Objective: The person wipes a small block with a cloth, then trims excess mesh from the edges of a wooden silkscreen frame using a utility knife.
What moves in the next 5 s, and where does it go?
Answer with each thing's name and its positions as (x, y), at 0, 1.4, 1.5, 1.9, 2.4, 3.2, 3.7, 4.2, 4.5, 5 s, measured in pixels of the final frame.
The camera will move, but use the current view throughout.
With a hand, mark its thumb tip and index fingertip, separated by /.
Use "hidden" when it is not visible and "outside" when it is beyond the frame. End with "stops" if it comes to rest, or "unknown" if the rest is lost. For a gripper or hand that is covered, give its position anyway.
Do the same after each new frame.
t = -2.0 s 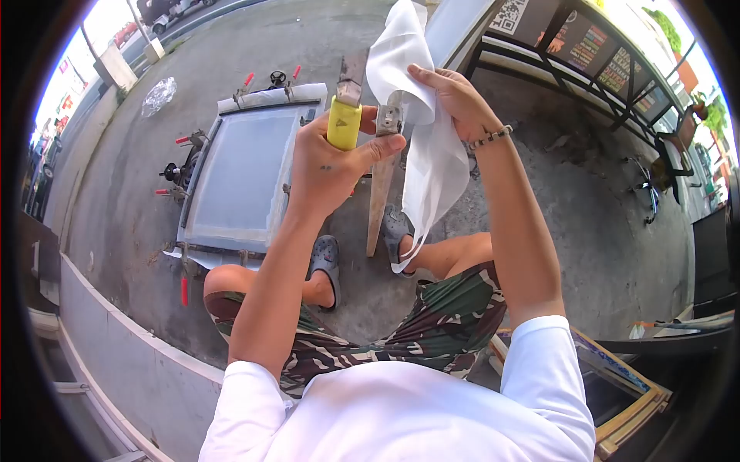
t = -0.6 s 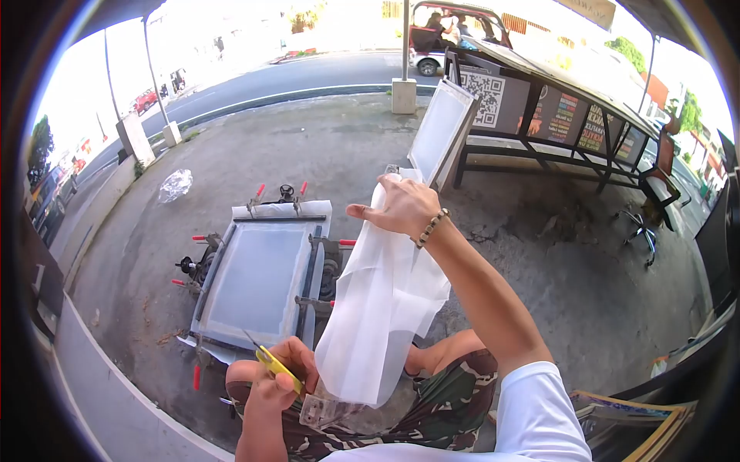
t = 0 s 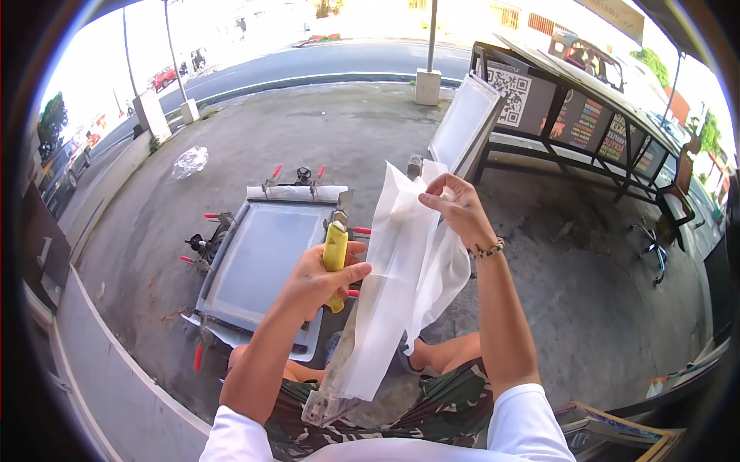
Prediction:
yellow utility knife: (335, 254) (347, 219) (349, 253) (370, 185) hidden hidden hidden hidden hidden hidden
wooden silkscreen frame: (358, 306) (370, 290) (367, 291) (379, 281) stops
white mesh piece: (399, 271) (415, 300) (409, 298) (413, 285) (403, 282) (403, 283) (406, 288) (417, 297) stops
left hand: (368, 270)/(361, 255) (378, 262)/(365, 220) (375, 291)/(360, 245) (381, 196)/(373, 183) (406, 164)/(416, 162) (416, 166)/(413, 162) (415, 164)/(411, 162) (396, 192)/(393, 196) (386, 214)/(383, 219) (389, 214)/(385, 217)
right hand: (423, 195)/(429, 197) (432, 198)/(437, 199) (451, 194)/(448, 193) (425, 172)/(438, 186) (426, 176)/(422, 182) (424, 175)/(419, 179) (426, 173)/(421, 179) (437, 173)/(434, 178) (448, 177)/(444, 181) (454, 177)/(450, 182)

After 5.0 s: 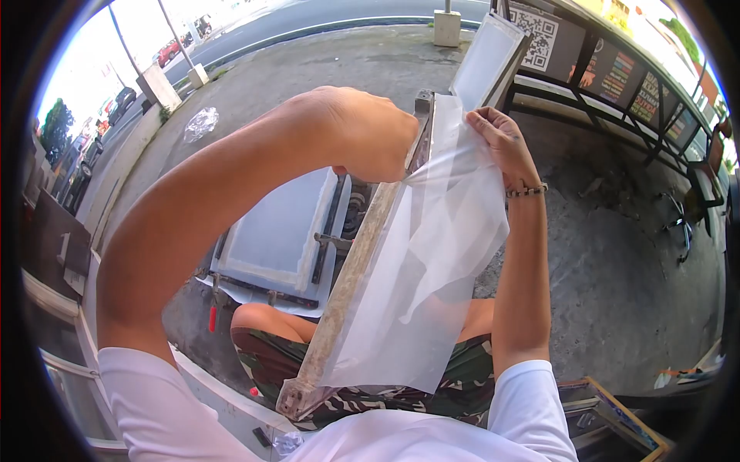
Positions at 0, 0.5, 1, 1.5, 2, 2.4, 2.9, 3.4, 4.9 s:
yellow utility knife: hidden hidden (363, 275) hidden hidden hidden (279, 234) (306, 171) (263, 181)
wooden silkscreen frame: (373, 240) (373, 240) (373, 240) (373, 240) (373, 240) (373, 240) (373, 240) (373, 240) (288, 268)
white mesh piece: (422, 260) (429, 256) (441, 266) (459, 284) (471, 275) (475, 273) (493, 256) hidden hidden
left hand: (374, 159)/(373, 163) (381, 158)/(390, 161) (314, 266)/(325, 261) (246, 358)/(260, 349) (231, 358)/(237, 351) (233, 373)/(224, 360) (290, 284)/(283, 239) (325, 174)/(312, 173) (280, 173)/(291, 182)
right hand: (468, 113)/(463, 120) (471, 113)/(466, 117) (487, 115)/(481, 120) (507, 123)/(501, 129) (517, 127)/(511, 135) (517, 129)/(512, 136) (557, 166)/(548, 173) (476, 373)/(469, 366) (466, 461)/(479, 450)

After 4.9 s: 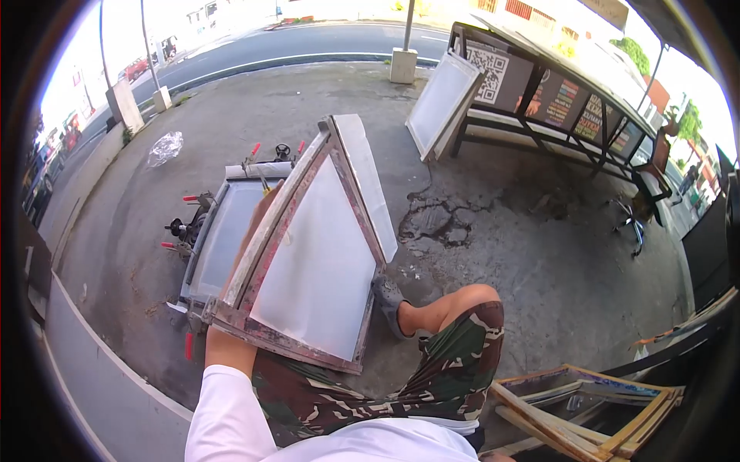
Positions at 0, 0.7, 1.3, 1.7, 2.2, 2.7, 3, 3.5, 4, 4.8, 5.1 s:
yellow utility knife: (266, 189) (321, 209) (325, 200) (329, 201) (335, 190) (331, 180) (320, 179) (320, 179) (338, 200) (254, 205) (259, 210)
wooden silkscreen frame: (314, 254) (370, 285) (387, 215) (407, 191) (398, 194) (385, 192) (383, 207) (409, 216) (417, 216) (367, 229) (371, 215)
left hand: (284, 182)/(292, 192) (341, 186)/(348, 196) (321, 213)/(320, 205) (334, 209)/(328, 207) (337, 193)/(333, 193) (335, 181)/(330, 185) (324, 182)/(318, 186) (330, 183)/(320, 193) (343, 202)/(337, 202) (252, 183)/(267, 170) (257, 173)/(261, 180)
right hand: (475, 453)/(483, 442) (415, 182)/(387, 194) (411, 124)/(398, 137) (446, 125)/(434, 134) (424, 112)/(408, 122) (416, 115)/(400, 133) (419, 120)/(403, 137) (449, 139)/(425, 145) (454, 140)/(429, 152) (448, 142)/(414, 163) (447, 155)/(420, 164)

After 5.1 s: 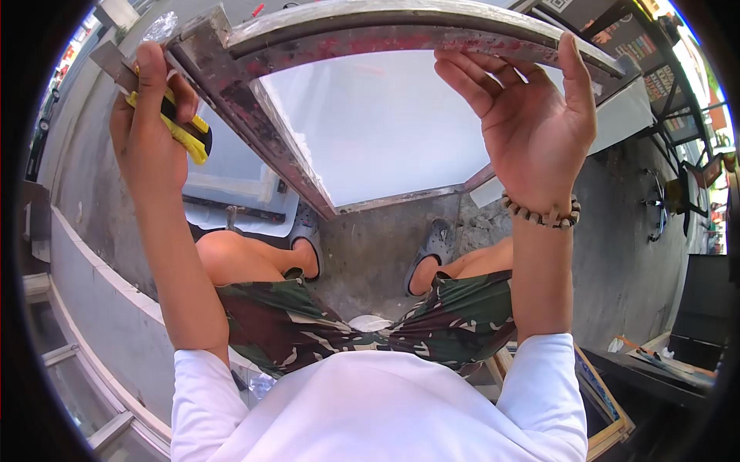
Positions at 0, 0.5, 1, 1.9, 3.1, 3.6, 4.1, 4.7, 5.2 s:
yellow utility knife: (168, 112) (190, 102) (195, 99) (199, 100) (192, 98) (179, 105) (204, 129) (242, 123) (336, 151)
wooden silkscreen frame: (387, 121) (389, 146) (406, 146) (415, 138) (409, 126) (408, 105) (494, 49) (541, 105) (496, 119)
left hand: (150, 49)/(180, 54) (177, 42)/(187, 54) (195, 47)/(197, 55) (196, 48)/(198, 52) (195, 54)/(198, 49) (182, 71)/(186, 62) (235, 114)/(234, 102) (277, 106)/(282, 113) (373, 207)/(341, 168)
right hand: (571, 45)/(509, 38) (507, 58)/(449, 57) (604, 95)/(591, 97) (598, 106)/(598, 106) (447, 189)/(440, 192) (519, 148)/(516, 135) (650, 18)/(639, 2) (624, 31)/(601, 18) (574, 79)/(562, 72)

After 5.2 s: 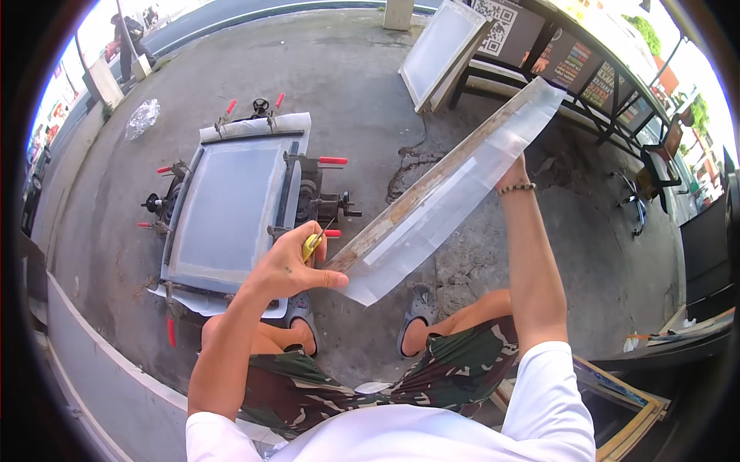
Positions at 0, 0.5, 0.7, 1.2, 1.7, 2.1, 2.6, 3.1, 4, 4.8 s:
yellow utility knife: (312, 244) (316, 248) (337, 259) (360, 234) (446, 65) (457, 44) (420, 93) (379, 205) (361, 327) (311, 261)
wooden silkscreen frame: (437, 191) (448, 166) (455, 172) (443, 190) (448, 166) (448, 163) (442, 171) (429, 192) (423, 241) (390, 220)
left hand: (347, 284)/(318, 257) (342, 273)/(318, 263) (366, 278)/(341, 270) (394, 248)/(373, 249) (483, 53)/(468, 60) (497, 26)/(480, 33) (465, 73)/(438, 80) (421, 193)/(393, 191) (393, 336)/(369, 335) (354, 254)/(348, 250)
right hand: (506, 127)/(494, 124) (497, 115)/(486, 109) (492, 125)/(489, 127) (478, 141)/(467, 136) (467, 133)/(446, 124) (468, 133)/(435, 132) (443, 140)/(423, 130) (425, 174)/(429, 141) (434, 101)/(425, 88) (423, 67)/(407, 63)

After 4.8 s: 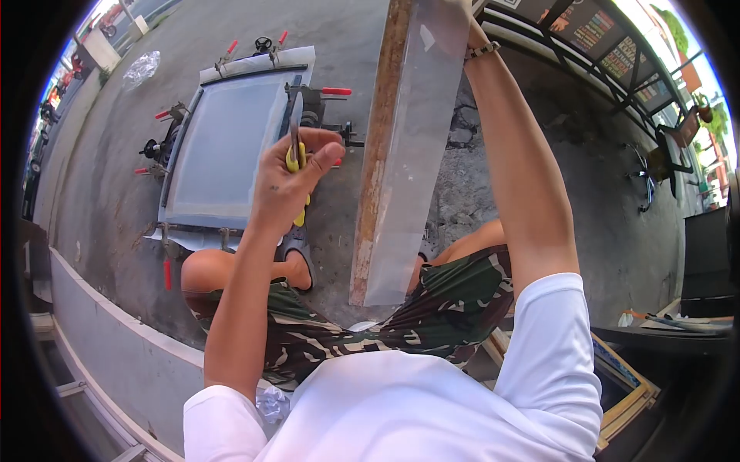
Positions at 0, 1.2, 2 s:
yellow utility knife: (296, 162) (247, 246) (264, 218)
wooden silkscreen frame: (387, 133) (364, 181) (348, 213)
left hand: (341, 153)/(337, 152) (305, 241)/(299, 209) (342, 246)/(329, 169)
right hand: outside (389, 242)/(379, 211) (366, 275)/(372, 236)

